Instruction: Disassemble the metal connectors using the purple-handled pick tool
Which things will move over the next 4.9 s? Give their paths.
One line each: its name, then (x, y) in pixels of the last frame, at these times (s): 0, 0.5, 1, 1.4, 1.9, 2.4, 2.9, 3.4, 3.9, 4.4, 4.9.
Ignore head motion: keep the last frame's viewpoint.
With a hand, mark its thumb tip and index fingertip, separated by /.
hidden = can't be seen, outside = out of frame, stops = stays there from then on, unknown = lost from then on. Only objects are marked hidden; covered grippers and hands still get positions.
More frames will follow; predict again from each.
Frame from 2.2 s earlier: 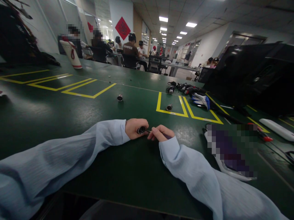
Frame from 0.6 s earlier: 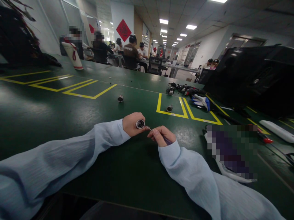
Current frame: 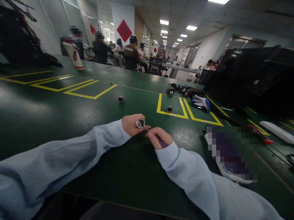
purple-handled pick tool: (158, 138) (157, 138) (157, 138) (158, 136) (159, 136) (158, 135) (159, 137) (156, 140) (152, 134) stops
round metal connector: (140, 123) (139, 124) (153, 108) (168, 105) stops
round metal connector: (121, 99) (121, 99) (121, 99) (121, 99) (121, 99) (124, 99) (134, 127) (139, 132) (138, 134) (137, 134) (136, 132)
left hand: (150, 127)/(142, 124) (149, 128)/(143, 124) (157, 110)/(157, 106) (168, 106)/(170, 106) (159, 106)/(161, 103) (126, 101)/(125, 97) (141, 134)/(135, 128) (145, 139)/(140, 135) (145, 141)/(141, 136) (142, 134)/(141, 136) (143, 134)/(140, 135)
right hand: (149, 134)/(147, 138) (148, 135)/(148, 138) (150, 135)/(149, 137) (151, 134)/(150, 137) (152, 134)/(151, 136) (151, 134)/(151, 136) (152, 133)/(149, 139) (147, 137)/(145, 142) (152, 128)/(151, 136) (150, 131)/(149, 139) (153, 129)/(150, 137)

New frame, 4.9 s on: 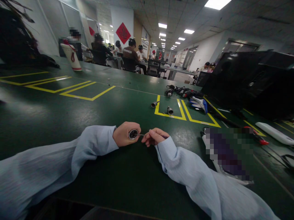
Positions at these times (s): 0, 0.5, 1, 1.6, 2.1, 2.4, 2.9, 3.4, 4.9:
purple-handled pick tool: (148, 136) (148, 136) (150, 139) (151, 141) (153, 139) (153, 142) (148, 136) stops
right hand: (150, 131)/(148, 139) (150, 132)/(147, 139) (146, 135)/(142, 140) (144, 140)/(141, 143) (147, 134)/(145, 141) (143, 139)/(142, 145) (149, 133)/(146, 140) (148, 132)/(146, 139) (150, 131)/(148, 138)

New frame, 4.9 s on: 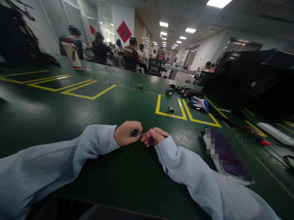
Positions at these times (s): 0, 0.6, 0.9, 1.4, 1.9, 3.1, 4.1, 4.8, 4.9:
purple-handled pick tool: (148, 135) (148, 135) (149, 137) (161, 135) (164, 125) (168, 124) (133, 167) (156, 138) (155, 140)
round metal connector: (134, 133) (134, 133) (134, 132) (137, 131) (154, 126) (157, 123) (137, 117) (135, 122) (135, 123)
left hand: (143, 135)/(139, 137) (142, 136)/(138, 137) (143, 137)/(138, 136) (144, 134)/(141, 134) (157, 130)/(154, 128) (163, 127)/(156, 124) (141, 107)/(140, 119) (139, 126)/(139, 123) (141, 126)/(139, 123)
right hand: (151, 130)/(149, 138) (149, 132)/(147, 139) (150, 133)/(148, 140) (160, 130)/(158, 140) (158, 123)/(159, 124) (162, 120)/(162, 121) (125, 171)/(123, 161) (150, 129)/(149, 143) (147, 133)/(146, 146)

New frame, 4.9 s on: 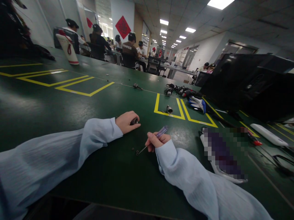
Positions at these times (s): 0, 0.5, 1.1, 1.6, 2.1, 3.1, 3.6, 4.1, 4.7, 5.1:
purple-handled pick tool: (154, 139) (153, 138) (157, 136) (152, 138) (149, 140) (158, 144) (153, 141) (153, 138) (150, 141) (150, 141)
round metal connector: (134, 122) (135, 121) (135, 122) (137, 125) (136, 126) stops
right hand: (147, 132)/(145, 145) (145, 133)/(145, 145) (152, 132)/(148, 133) (144, 137)/(139, 132) (142, 139)/(137, 134) (147, 136)/(146, 151) (147, 132)/(144, 146) (146, 136)/(142, 137) (142, 138)/(139, 137) (143, 138)/(140, 138)

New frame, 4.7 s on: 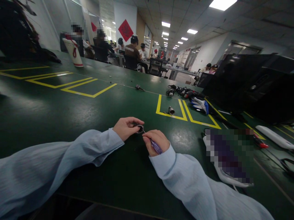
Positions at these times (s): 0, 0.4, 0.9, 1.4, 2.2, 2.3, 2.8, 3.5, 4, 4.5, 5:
purple-handled pick tool: (152, 142) (153, 142) (153, 142) (153, 142) (156, 146) (158, 147) (158, 139) (153, 140) (153, 141) (151, 145) (154, 147)
round metal connector: (140, 129) (139, 129) (140, 129) (140, 130) (138, 127) (138, 127) (139, 127) (140, 129) (139, 130) (139, 116) (160, 105)
left hand: (142, 129)/(143, 124) (142, 128)/(143, 123) (143, 128)/(144, 124) (142, 129)/(144, 124) (140, 126)/(142, 121) (140, 127)/(141, 121) (140, 128)/(141, 121) (141, 129)/(143, 123) (141, 129)/(143, 125) (140, 118)/(141, 113) (160, 107)/(162, 101)
right hand: (145, 138)/(141, 138) (146, 139)/(142, 139) (146, 138)/(142, 140) (145, 139)/(142, 139) (145, 141)/(144, 154) (146, 140)/(148, 157) (152, 137)/(148, 139) (147, 137)/(144, 139) (147, 138)/(144, 140) (143, 142)/(141, 144) (145, 143)/(139, 145)

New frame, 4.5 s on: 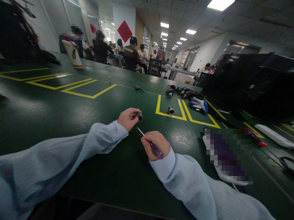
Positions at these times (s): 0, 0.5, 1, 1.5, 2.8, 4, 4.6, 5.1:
purple-handled pick tool: (151, 144) (153, 146) (154, 146) (154, 146) (153, 154) (162, 133) (166, 134) (167, 133)
round metal connector: (138, 116) (159, 105) (162, 106) (125, 96) (119, 97) stops
round metal connector: (171, 111) (171, 111) (171, 111) (171, 111) (174, 111) (141, 139) (141, 139) (141, 132)
left hand: (139, 118)/(141, 113) (160, 107)/(162, 102) (163, 107)/(165, 104) (127, 96)/(126, 93) (176, 113)/(177, 113) (143, 144)/(152, 140) (135, 142)/(149, 142) (136, 134)/(146, 130)
right hand: (143, 142)/(141, 143) (145, 143)/(139, 144) (145, 143)/(141, 146) (145, 144)/(142, 146) (143, 151)/(140, 151) (155, 130)/(153, 130) (162, 124)/(156, 133) (164, 124)/(162, 134)

